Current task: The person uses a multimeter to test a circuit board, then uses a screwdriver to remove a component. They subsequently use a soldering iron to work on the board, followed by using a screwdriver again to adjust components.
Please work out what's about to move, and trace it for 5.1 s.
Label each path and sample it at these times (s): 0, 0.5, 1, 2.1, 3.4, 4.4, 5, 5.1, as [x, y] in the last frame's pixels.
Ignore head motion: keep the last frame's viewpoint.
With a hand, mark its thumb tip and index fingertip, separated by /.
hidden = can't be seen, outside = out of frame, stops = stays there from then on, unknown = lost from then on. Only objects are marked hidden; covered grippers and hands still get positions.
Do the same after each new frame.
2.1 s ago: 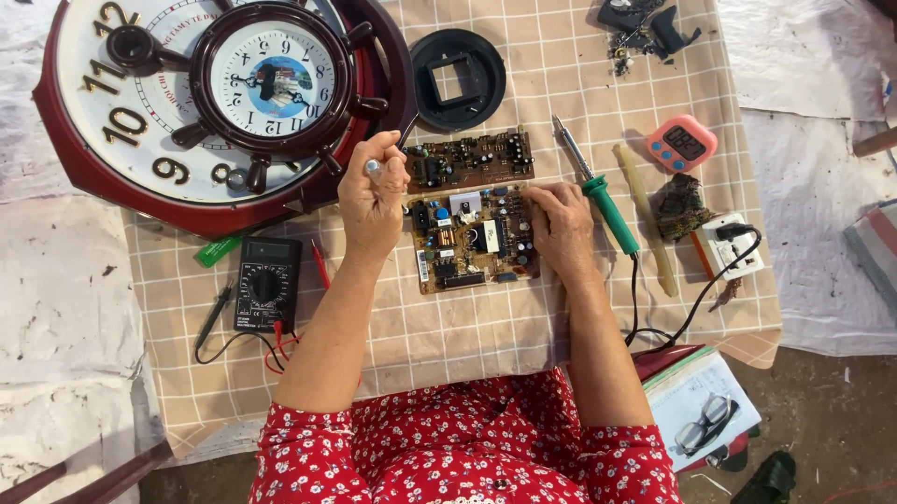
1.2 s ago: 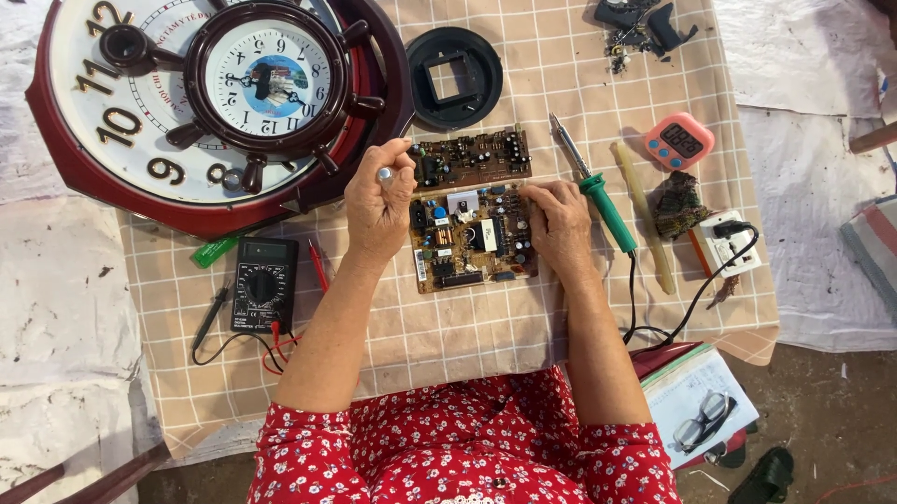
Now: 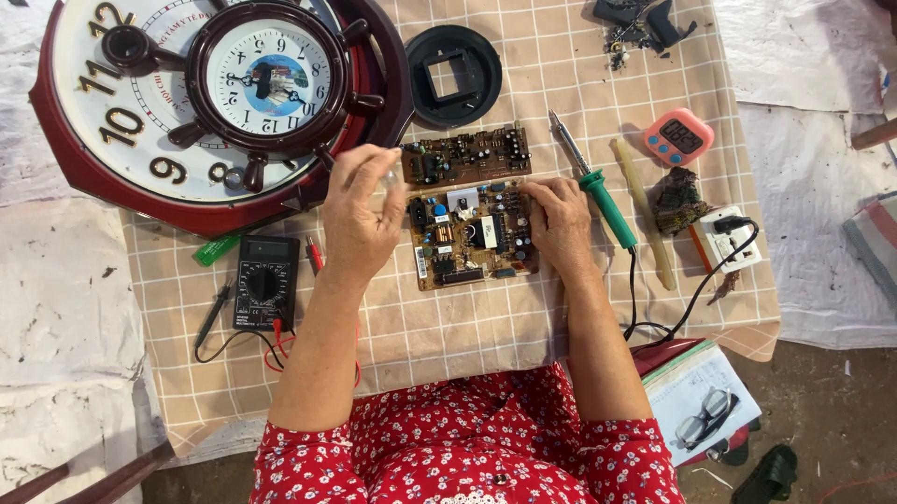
left hand: [408, 184]/[398, 153] [404, 184]/[400, 171] stops

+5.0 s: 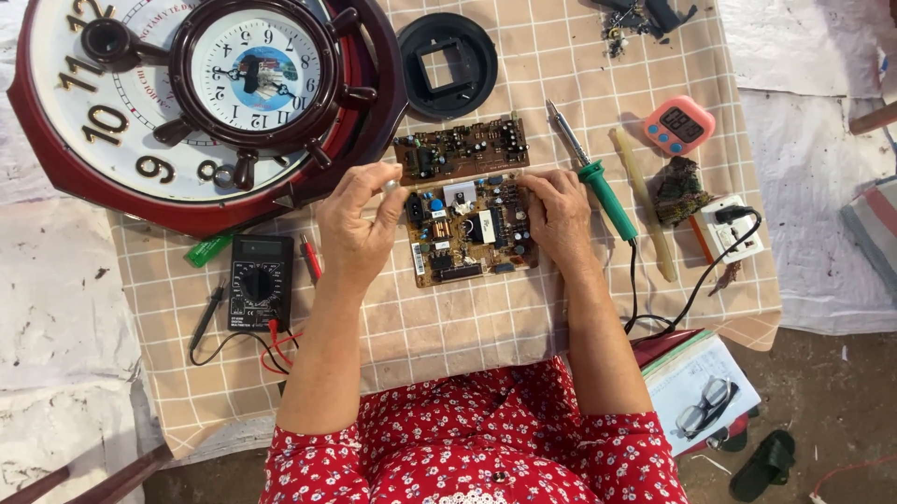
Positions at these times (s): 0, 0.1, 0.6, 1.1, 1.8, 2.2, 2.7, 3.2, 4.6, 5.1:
left hand: [404, 186]/[400, 170] [399, 184]/[393, 171] [391, 185]/[395, 166] [363, 173]/[384, 164] [419, 193]/[424, 214] [373, 187]/[381, 188] [353, 170]/[391, 176] [416, 161]/[421, 192] [435, 165]/[432, 195] [345, 158]/[381, 183]

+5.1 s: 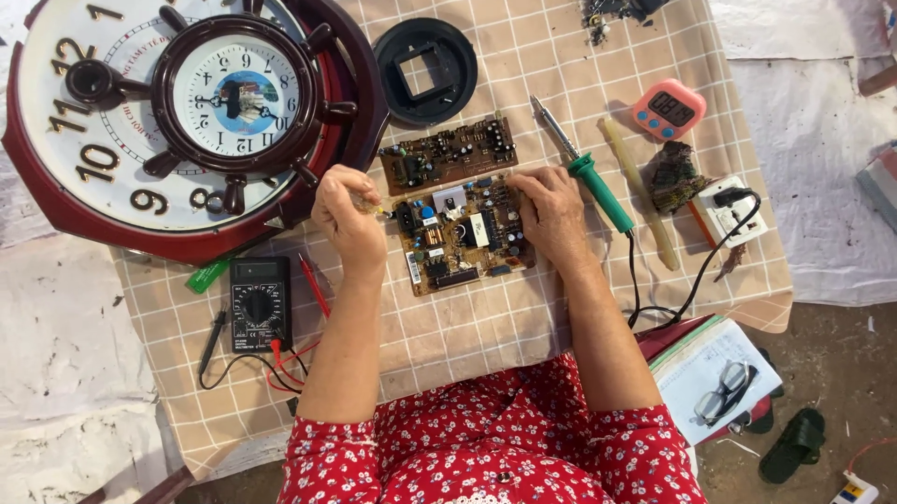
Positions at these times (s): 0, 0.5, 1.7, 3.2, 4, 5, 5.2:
clear and yellow tester screwdriver: [373, 209] [380, 210] hidden [382, 284] [410, 260] [567, 221] [563, 221]
tan circuit board with white transformer: [465, 234] [456, 253] [457, 256] [458, 261] [462, 257] [458, 250] [460, 248]
left hand: [325, 178]/[365, 199] [350, 155]/[375, 201] [412, 185]/[419, 218] [437, 268]/[426, 267] [434, 236]/[432, 237] [400, 263]/[388, 239] [414, 268]/[397, 236]
right hand: [522, 191]/[507, 182] [521, 193]/[506, 187] [512, 200]/[502, 194] [524, 198]/[512, 193] [525, 205]/[510, 196] [580, 214]/[577, 212] [576, 216]/[572, 212]

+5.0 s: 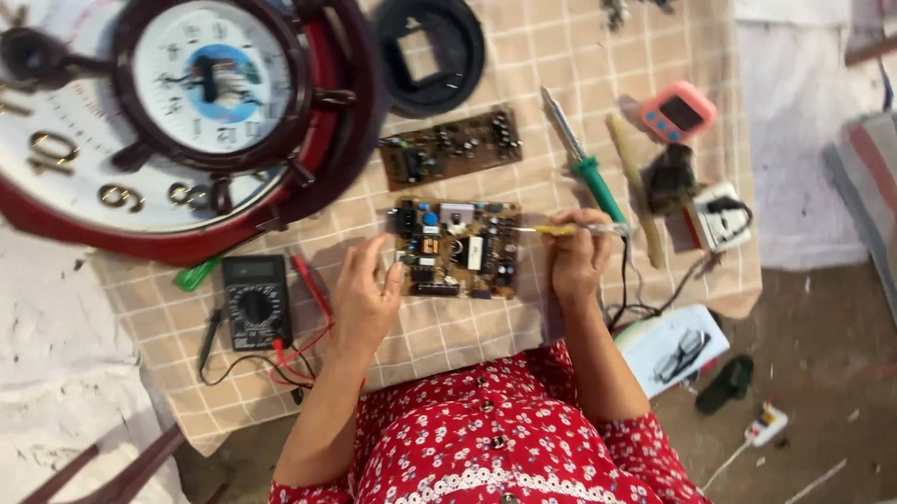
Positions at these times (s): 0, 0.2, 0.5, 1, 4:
tan circuit board with white transformer: [457, 249] [460, 250] [459, 251] [462, 253] [463, 231]
left hand: [401, 267]/[388, 243] [417, 276]/[399, 243] [415, 273]/[395, 239] [393, 262]/[376, 234] [427, 83]/[435, 93]
right hand: [581, 224]/[578, 220] [577, 226]/[573, 220] [573, 234]/[564, 221] [574, 231]/[563, 220] [566, 225]/[562, 209]

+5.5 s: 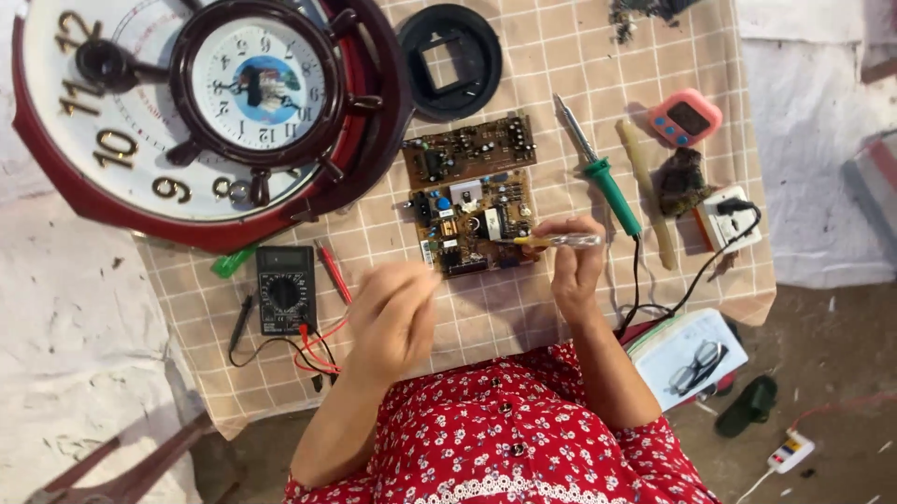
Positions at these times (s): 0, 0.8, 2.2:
clear and yellow tester screwdriver: [554, 241] [504, 212] [468, 222]
left hand: [428, 296]/[431, 284] [415, 272]/[422, 265] [462, 235]/[464, 202]
right hand: [562, 240]/[559, 224] [506, 214]/[501, 202] [467, 223]/[458, 205]

